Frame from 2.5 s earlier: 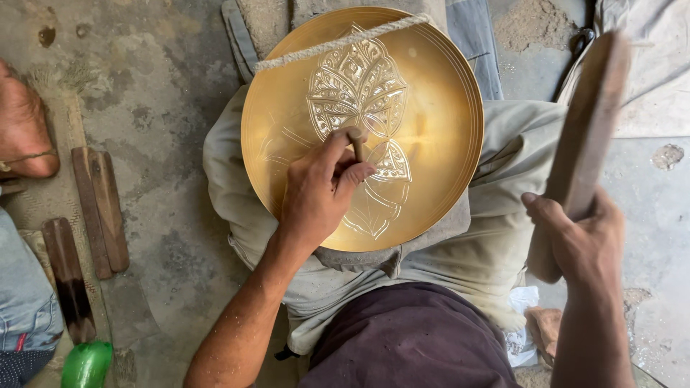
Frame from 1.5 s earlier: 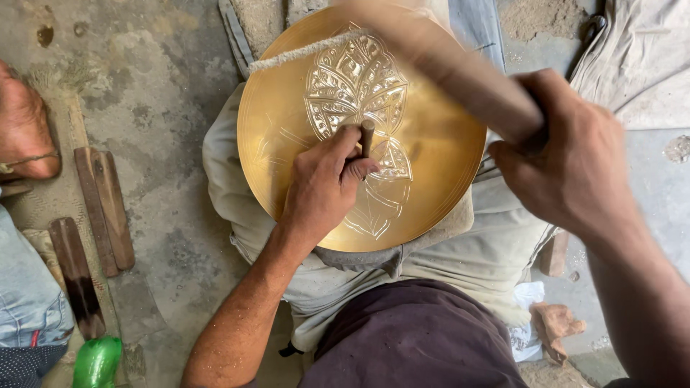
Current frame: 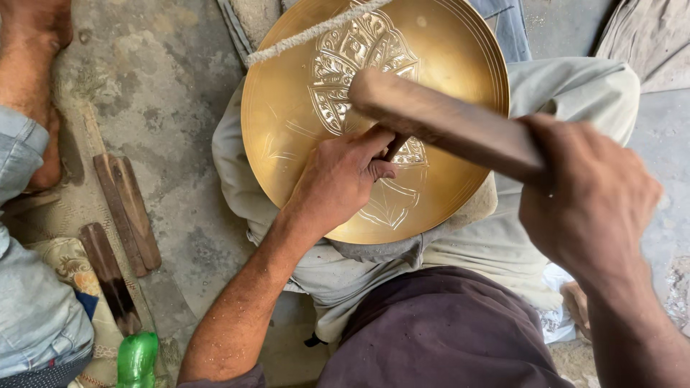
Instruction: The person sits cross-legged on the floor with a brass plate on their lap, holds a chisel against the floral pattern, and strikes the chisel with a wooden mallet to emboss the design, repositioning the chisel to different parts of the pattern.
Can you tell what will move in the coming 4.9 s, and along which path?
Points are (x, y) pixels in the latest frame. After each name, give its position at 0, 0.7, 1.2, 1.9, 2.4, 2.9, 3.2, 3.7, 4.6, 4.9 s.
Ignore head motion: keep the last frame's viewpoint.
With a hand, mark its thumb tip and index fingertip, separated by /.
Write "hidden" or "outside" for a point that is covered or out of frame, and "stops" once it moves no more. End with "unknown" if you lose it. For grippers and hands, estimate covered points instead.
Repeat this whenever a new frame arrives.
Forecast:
wooden mallet stick: (480, 138) (486, 156) (491, 166) (489, 194) (574, 154) (565, 102) (537, 98) (583, 128) (503, 181) (560, 168)
small chisel: (395, 147) (399, 149) (403, 159) (400, 168) (339, 125) (380, 141) (387, 143) (397, 155) (395, 170) (390, 173)
left hand: (396, 165)/(395, 138) (394, 171)/(396, 143) (392, 176)/(402, 148) (381, 183)/(392, 162) (359, 153)/(341, 118) (392, 161)/(381, 123) (395, 165)/(389, 133) (390, 170)/(394, 146) (392, 185)/(396, 157) (385, 186)/(397, 157)
right hand: (532, 163)/(536, 123) (513, 184)/(525, 143) (519, 206)/(531, 170) (502, 234)/(521, 195) (523, 220)/(555, 205) (552, 147)/(572, 104) (547, 148)/(566, 106) (536, 175)/(543, 143) (532, 190)/(534, 169) (517, 199)/(525, 186)

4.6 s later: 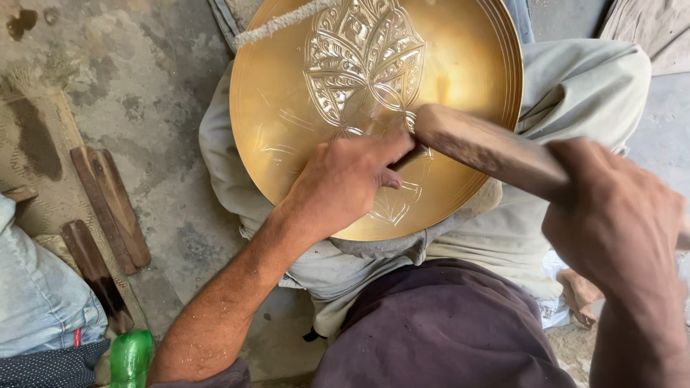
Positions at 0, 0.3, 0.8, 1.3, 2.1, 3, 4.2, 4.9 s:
wooden mallet stick: (523, 167) (585, 153) (601, 155) (592, 150) (619, 138) (584, 140) (550, 127) (642, 58)
small chisel: (408, 156) (402, 160) (409, 164) (410, 170) (435, 149) (445, 156) (433, 151) (428, 151)
left hand: (404, 172)/(410, 142) (397, 173)/(411, 143) (389, 177)/(412, 155) (387, 182)/(410, 162) (440, 176)/(440, 139) (443, 175)/(451, 146) (424, 168)/(436, 143) (424, 171)/(423, 148)
right hand: (553, 176)/(557, 153) (536, 185)/(545, 172) (526, 211)/(543, 180) (518, 213)/(533, 181) (569, 193)/(620, 156) (563, 179)/(594, 143) (582, 147)/(582, 113) (572, 154)/(595, 120)

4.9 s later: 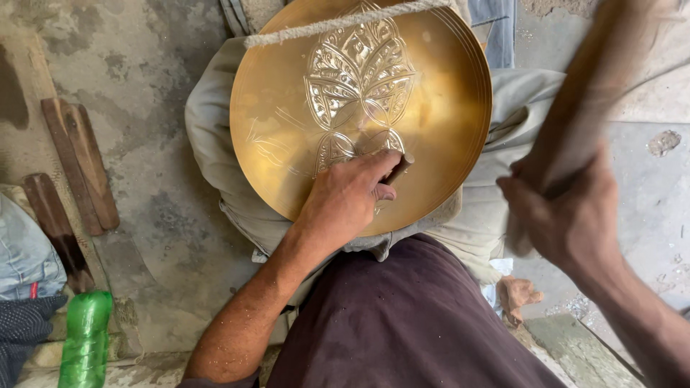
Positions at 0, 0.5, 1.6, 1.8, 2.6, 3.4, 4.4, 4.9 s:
wooden mallet stick: (571, 124) (556, 124) (490, 146) (480, 150) (481, 119) (354, 116) (383, 62) (415, 57)
small chisel: (397, 170) (390, 172) (381, 171) (382, 172) (302, 182) (311, 182) (318, 182) (322, 181)
left hand: (392, 186)/(393, 167) (384, 186)/(390, 164) (381, 188)/(381, 164) (381, 191)/(380, 167) (327, 183)/(304, 184) (338, 188)/(315, 187) (343, 189)/(319, 188) (345, 191)/(322, 187)
right hand: (510, 190)/(532, 165) (511, 198)/(530, 171) (512, 183)/(524, 163) (503, 183)/(503, 166) (499, 188)/(517, 120) (424, 110)/(384, 80) (461, 102)/(425, 67) (462, 102)/(429, 59)

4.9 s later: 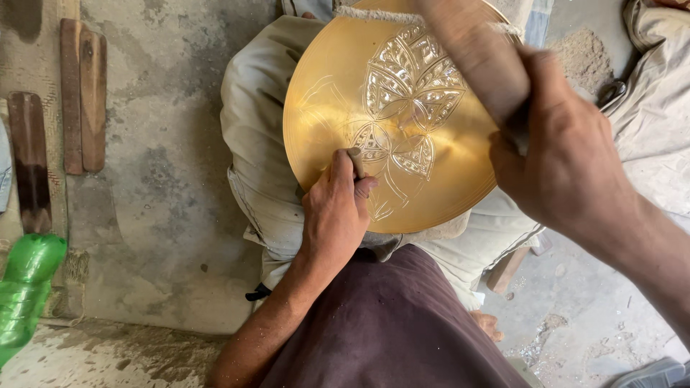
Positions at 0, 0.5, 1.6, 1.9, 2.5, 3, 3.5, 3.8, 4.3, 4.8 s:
wooden mallet stick: (487, 67) (467, 95) (481, 118) (457, 110) (537, 155) (559, 209) (558, 197) (512, 212) (508, 204) (504, 199)
small chisel: (357, 164) (361, 165) (365, 168) (365, 166) (352, 157) (430, 179) (436, 179) (431, 183) (428, 180) (423, 175)
left hand: (376, 178)/(356, 169) (379, 182)/(358, 166) (382, 188)/(362, 172) (382, 189)/(362, 170) (372, 174)/(354, 158) (427, 196)/(436, 167) (422, 193)/(442, 171) (419, 190)/(440, 171) (415, 195)/(434, 170) (411, 189)/(422, 169)
right hand: (518, 116)/(499, 72) (517, 129)/(492, 95) (525, 138)/(498, 114) (524, 138)/(496, 124) (535, 209)/(555, 166) (525, 237)/(558, 216) (525, 222)/(539, 196) (517, 226)/(535, 198) (511, 218)/(533, 191) (513, 216)/(530, 185)

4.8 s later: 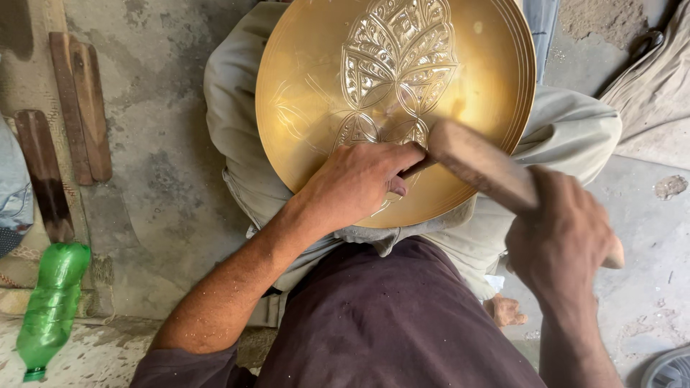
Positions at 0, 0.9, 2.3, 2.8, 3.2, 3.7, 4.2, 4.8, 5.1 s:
wooden mallet stick: (512, 185) (565, 132) (372, 73) (410, 56) (442, 98) (441, 97) (445, 101) (488, 144) (542, 193)
small chisel: (417, 166) (407, 158) (336, 150) (341, 151) (347, 152) (348, 153) (351, 155) (305, 166) (212, 185)
left hand: (406, 182)/(415, 160) (400, 182)/(404, 152) (358, 161)/(336, 154) (362, 163)/(341, 156) (366, 167)/(344, 157) (368, 169)/(345, 158) (371, 175)/(347, 156) (331, 172)/(314, 162) (244, 185)/(224, 186)
right hand: (523, 204)/(542, 168) (527, 201)/(554, 164) (486, 67)/(464, 59) (494, 83)/(474, 57) (490, 88)/(481, 50) (493, 88)/(479, 51) (492, 93)/(476, 58) (522, 155)/(538, 112) (500, 202)/(528, 192)

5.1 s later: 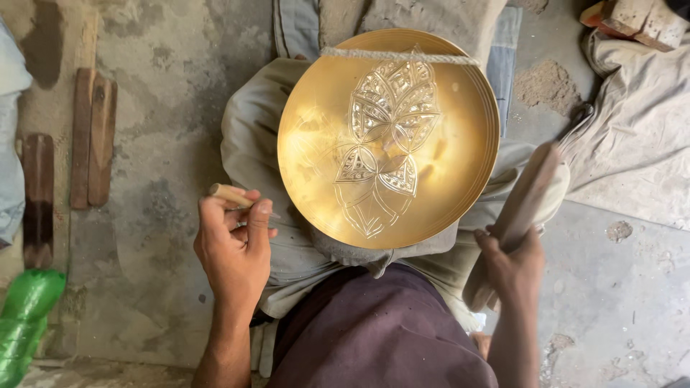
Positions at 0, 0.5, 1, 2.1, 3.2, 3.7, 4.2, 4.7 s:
wooden mallet stick: (515, 221) (447, 307) hidden (461, 257) (506, 189) (478, 182) (423, 169) (420, 174)
small chisel: (237, 198) (262, 122) outside (294, 177) (411, 196) (398, 188) (366, 195) (365, 198)
engraved brass plate: (388, 139) (390, 162) (393, 156) (389, 140) stops
left hand: (266, 200)/(247, 201) (292, 140)/(274, 120) outside (319, 191)/(306, 176) (409, 210)/(416, 190) (402, 202)/(395, 181) (388, 202)/(369, 203) (388, 201)/(371, 204)
right hand: (481, 231)/(504, 224) (492, 155)/(469, 152) (507, 144)/(492, 155) (442, 278)/(471, 246) (514, 223)/(525, 186) (526, 182)/(517, 164) (490, 166)/(466, 138) (490, 159)/(468, 130)

